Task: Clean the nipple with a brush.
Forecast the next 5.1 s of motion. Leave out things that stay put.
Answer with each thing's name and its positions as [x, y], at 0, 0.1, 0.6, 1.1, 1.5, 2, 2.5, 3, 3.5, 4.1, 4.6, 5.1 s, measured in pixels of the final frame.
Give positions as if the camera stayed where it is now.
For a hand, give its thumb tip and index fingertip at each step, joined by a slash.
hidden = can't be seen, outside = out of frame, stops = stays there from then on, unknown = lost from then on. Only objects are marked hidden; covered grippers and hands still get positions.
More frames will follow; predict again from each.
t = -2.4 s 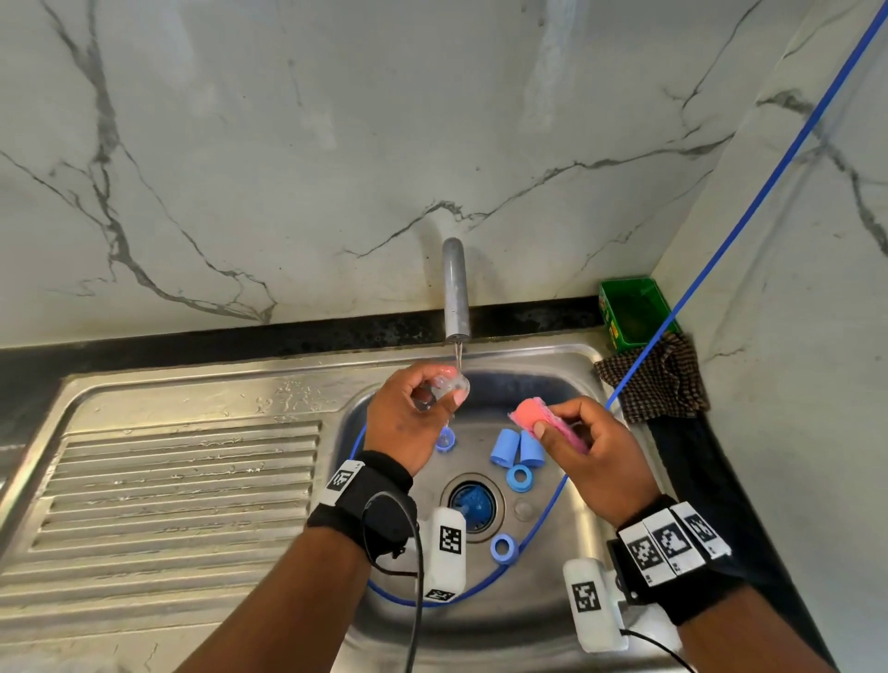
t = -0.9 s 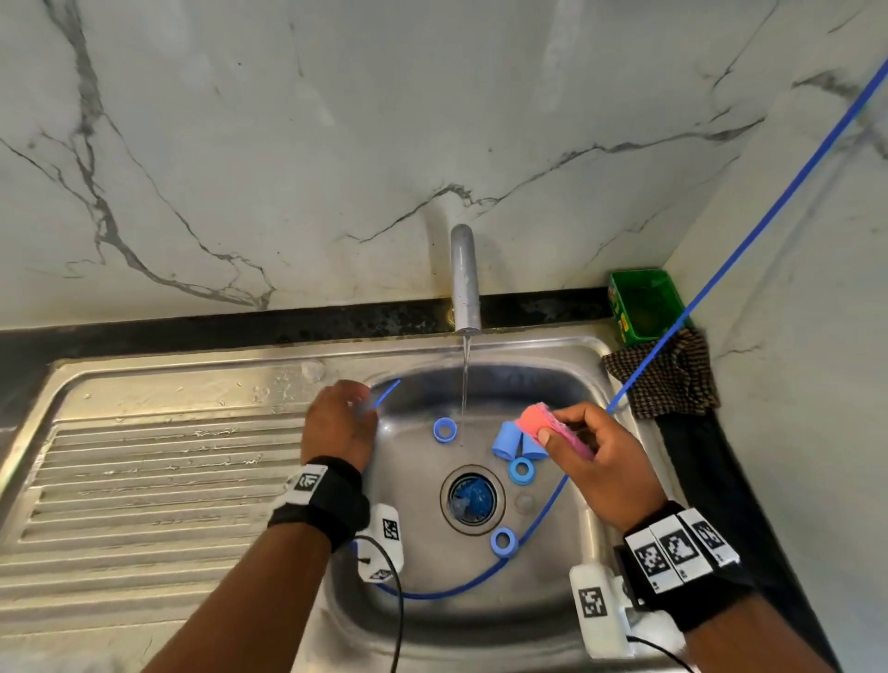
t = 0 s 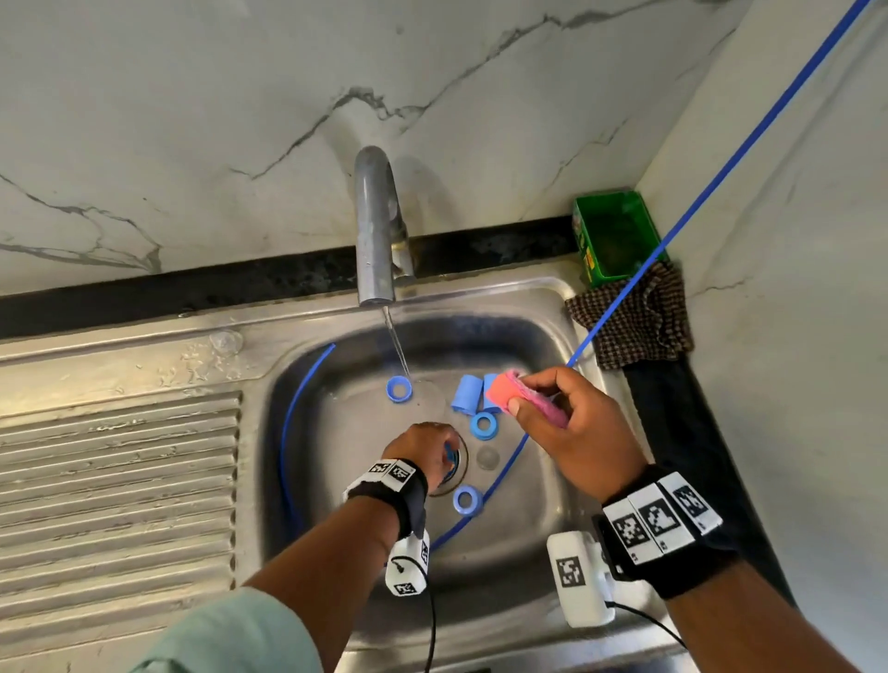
pink sponge brush with white handle: [522, 395] [519, 391] [524, 391] [512, 416] [484, 434] [470, 457] [444, 446] [482, 404] [471, 381] [398, 427] [346, 504] [336, 550]
clear silicone bottle nipple: [487, 457] [487, 457] [483, 452] [378, 438] [410, 447] [408, 475] [391, 461] [388, 370] [396, 361] hidden hidden hidden
left hand: [444, 457]/[454, 445] [461, 457]/[470, 439] [480, 446]/[483, 447] [413, 444]/[394, 426] [432, 465]/[403, 424] [435, 491]/[402, 442] [396, 466]/[414, 459] [378, 364]/[406, 366] [385, 356]/[415, 358] [380, 425]/[395, 426] [342, 484]/[363, 470] [343, 500]/[368, 497]
right hand: [513, 404]/[522, 387] [512, 399]/[520, 384] [516, 402]/[522, 385] [505, 429]/[515, 412] [490, 444]/[466, 411] [431, 483]/[439, 457] [413, 470]/[411, 452] [466, 415]/[450, 398] [463, 386]/[442, 373] [386, 453]/[395, 405] [345, 531]/[350, 493] [342, 568]/[341, 541]

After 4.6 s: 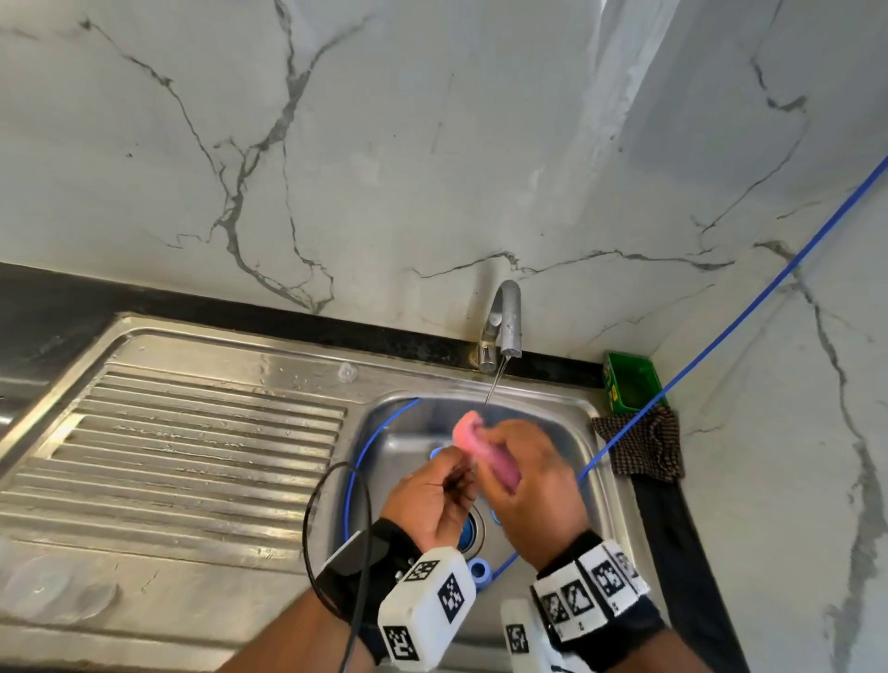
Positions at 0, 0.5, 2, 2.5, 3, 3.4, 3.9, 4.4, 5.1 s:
pink sponge brush with white handle: [484, 447] [481, 464] [521, 433] [482, 441] [485, 428] [515, 420] [474, 432] [459, 445] [470, 466]
clear silicone bottle nipple: hidden hidden [500, 466] [461, 462] [468, 457] [474, 451] hidden hidden hidden
left hand: [468, 449]/[475, 450] [476, 449]/[486, 457] [497, 454]/[515, 462] [468, 454]/[483, 456] [473, 450]/[482, 459] [475, 453]/[477, 459] [468, 436]/[484, 438] [473, 441]/[480, 442] [489, 470]/[489, 463]
right hand: [484, 459]/[484, 444] [482, 475]/[484, 460] [516, 445]/[527, 431] [484, 460]/[491, 440] [486, 441]/[497, 425] [509, 431]/[523, 416] [481, 447]/[484, 425] [482, 461]/[473, 443] [485, 464]/[483, 463]

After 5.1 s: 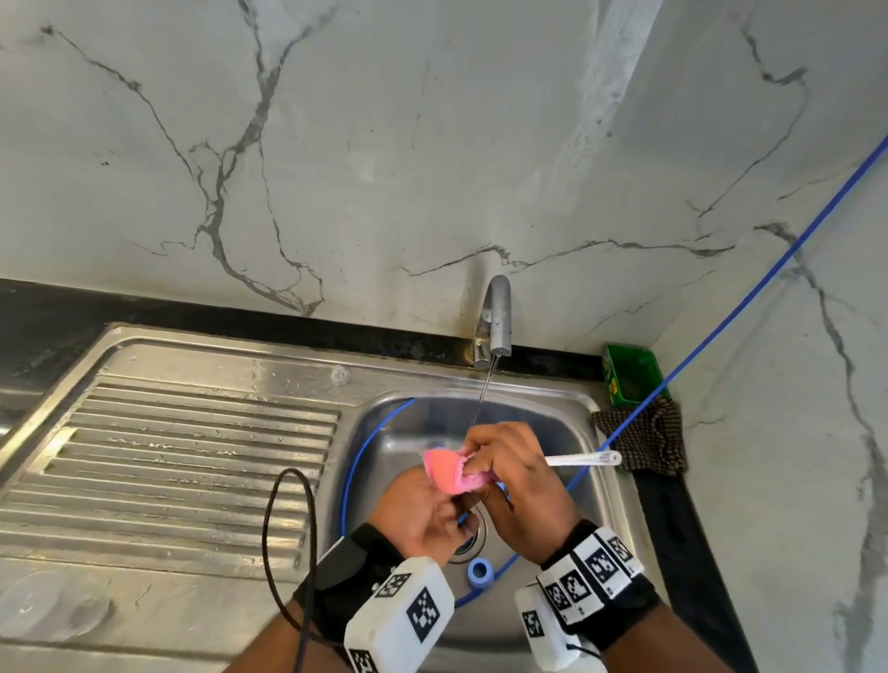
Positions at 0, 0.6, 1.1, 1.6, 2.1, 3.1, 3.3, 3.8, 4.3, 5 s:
pink sponge brush with white handle: [458, 472] [467, 476] [473, 447] [484, 447] [476, 446] [503, 465] [501, 461] [503, 447] [484, 444] [472, 435]
clear silicone bottle nipple: hidden hidden hidden [468, 474] [458, 470] [459, 444] [461, 437] [475, 454] hidden hidden
left hand: [478, 475]/[478, 467] [475, 475]/[480, 471] [473, 465]/[488, 451] [457, 463]/[477, 479] [458, 460]/[473, 458] [462, 463]/[451, 447] [460, 457]/[451, 436] [473, 468]/[477, 437] [462, 454]/[474, 459] [472, 457]/[475, 444]
right hand: [473, 469]/[470, 468] [485, 479]/[479, 476] [477, 459]/[473, 438] [491, 457]/[488, 441] [484, 465]/[481, 447] [500, 481]/[501, 466] [500, 476]/[498, 455] [502, 462]/[505, 432] [481, 461]/[487, 445] [473, 449]/[480, 434]

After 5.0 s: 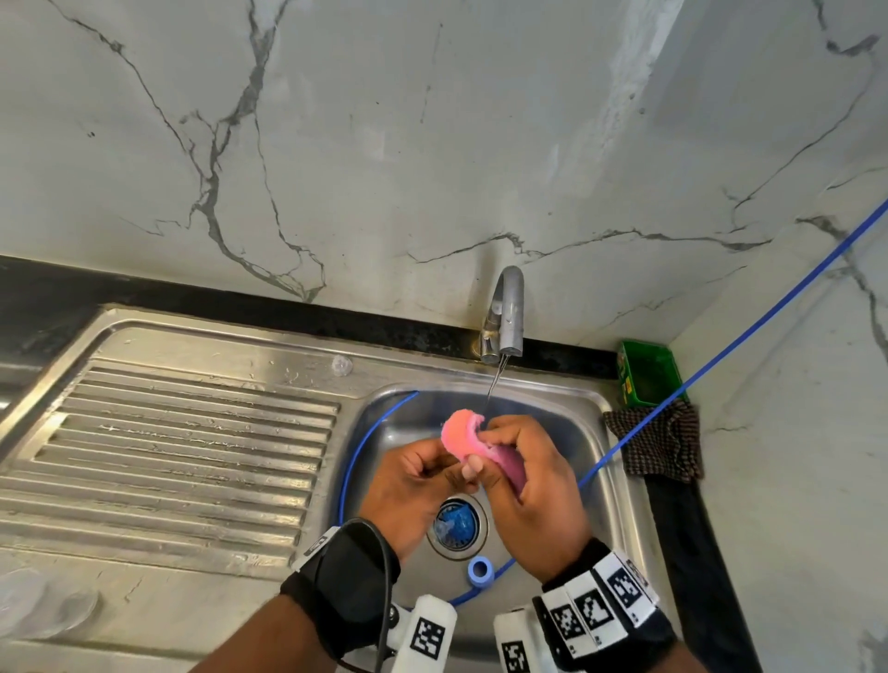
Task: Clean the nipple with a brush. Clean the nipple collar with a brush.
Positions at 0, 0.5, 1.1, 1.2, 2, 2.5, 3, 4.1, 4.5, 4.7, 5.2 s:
pink sponge brush with white handle: [477, 444] [469, 450] [526, 456] [541, 454] [543, 427] [546, 429] [549, 437] [546, 432] [552, 443] [553, 447] [520, 462]
clear silicone bottle nipple: hidden hidden [463, 444] [469, 433] [493, 394] [495, 388] [510, 395] [496, 385] [493, 387] [488, 389] [440, 444]
left hand: [476, 467]/[480, 451] [469, 467]/[473, 451] [465, 453]/[467, 430] [476, 438]/[481, 422] [494, 395]/[502, 380] [502, 385]/[507, 379] [511, 386]/[513, 381] [494, 381]/[510, 378] [502, 383]/[499, 387] [485, 384]/[501, 380] [453, 449]/[454, 439]
right hand: [477, 459]/[486, 443] [475, 468]/[478, 451] [524, 467]/[530, 459] [536, 464]/[544, 458] [540, 434]/[549, 430] [543, 435]/[551, 432] [546, 443]/[555, 440] [544, 438]/[550, 435] [547, 450]/[559, 447] [548, 455]/[558, 451] [517, 471]/[527, 465]

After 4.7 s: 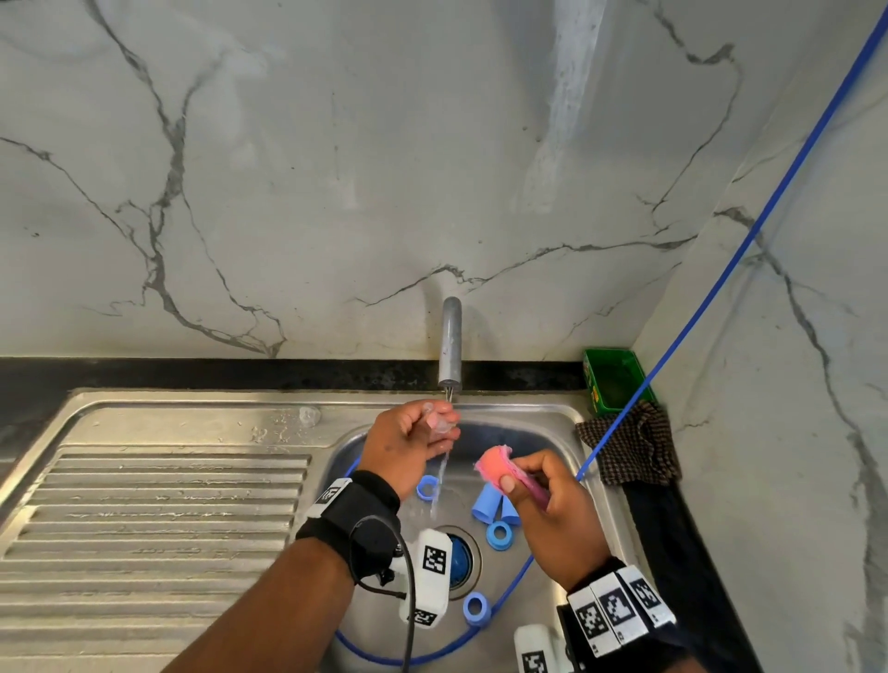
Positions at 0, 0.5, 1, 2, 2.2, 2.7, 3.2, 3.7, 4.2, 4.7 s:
pink sponge brush with white handle: [508, 472] [471, 493] [405, 512] [502, 492] [527, 494] [518, 491] [521, 484] [516, 491] [492, 510] [491, 514]
clear silicone bottle nipple: [440, 422] [398, 484] [255, 430] [240, 419] stops
clear silicone bottle nipple: hidden hidden hidden hidden hidden hidden hidden [439, 460] [446, 495] [440, 488]
left hand: [434, 418]/[451, 410] [410, 488]/[410, 478] [255, 432]/[250, 426] [378, 480]/[384, 470] [429, 525]/[435, 522] [440, 565]/[434, 540] [424, 557]/[421, 552] [453, 467]/[438, 452] [467, 511]/[453, 469] [441, 490]/[454, 499]
right hand: [504, 480]/[513, 475] [469, 503]/[477, 495] [399, 517]/[409, 515] [496, 497]/[505, 490] [521, 500]/[530, 493] [513, 495]/[521, 486] [518, 489]/[525, 480] [511, 497]/[520, 483] [458, 506]/[464, 489] [456, 500]/[459, 479]

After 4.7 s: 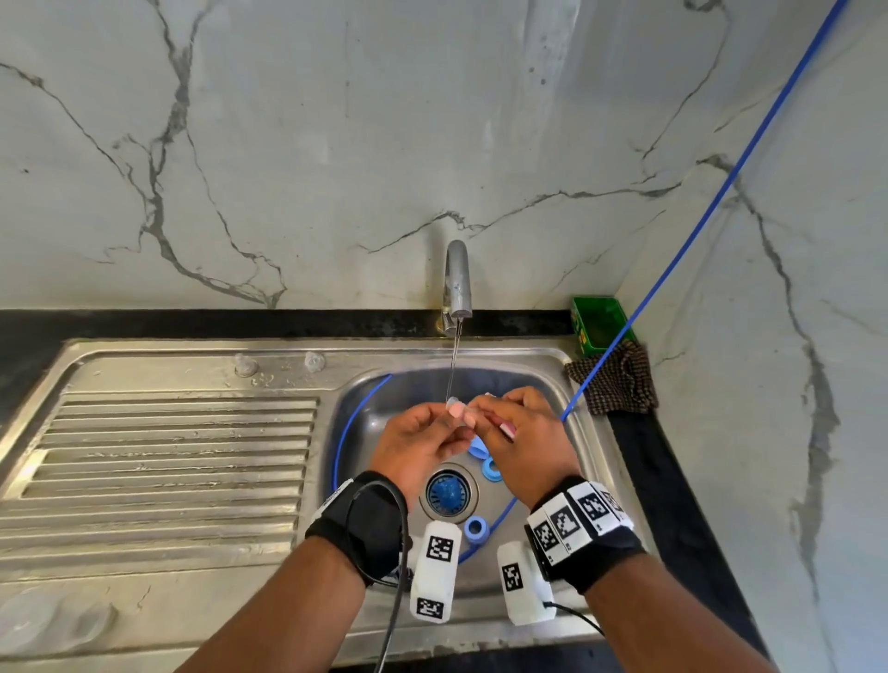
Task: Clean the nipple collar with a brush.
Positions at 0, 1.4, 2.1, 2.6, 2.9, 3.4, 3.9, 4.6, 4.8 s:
pink sponge brush with white handle: [502, 427] [499, 395] [425, 424] [451, 422] [480, 414] [482, 407] [466, 413] [477, 416] [479, 411]
clear silicone bottle nipple: [455, 408] hidden hidden hidden [451, 426] [463, 421] [459, 425] stops
left hand: [457, 408]/[468, 417] [470, 398]/[483, 399] [421, 409]/[429, 413] [438, 423]/[450, 427] [452, 426]/[464, 427] [452, 412]/[462, 413] [448, 406]/[465, 407] [454, 419]/[465, 427] [456, 420]/[471, 427]
right hand: [471, 416]/[471, 400] [494, 403]/[495, 371] [428, 432]/[431, 413] [449, 430]/[450, 417] [467, 424]/[469, 415] [477, 427]/[476, 405] [466, 427]/[465, 409] [476, 430]/[476, 413] [474, 425]/[479, 407]

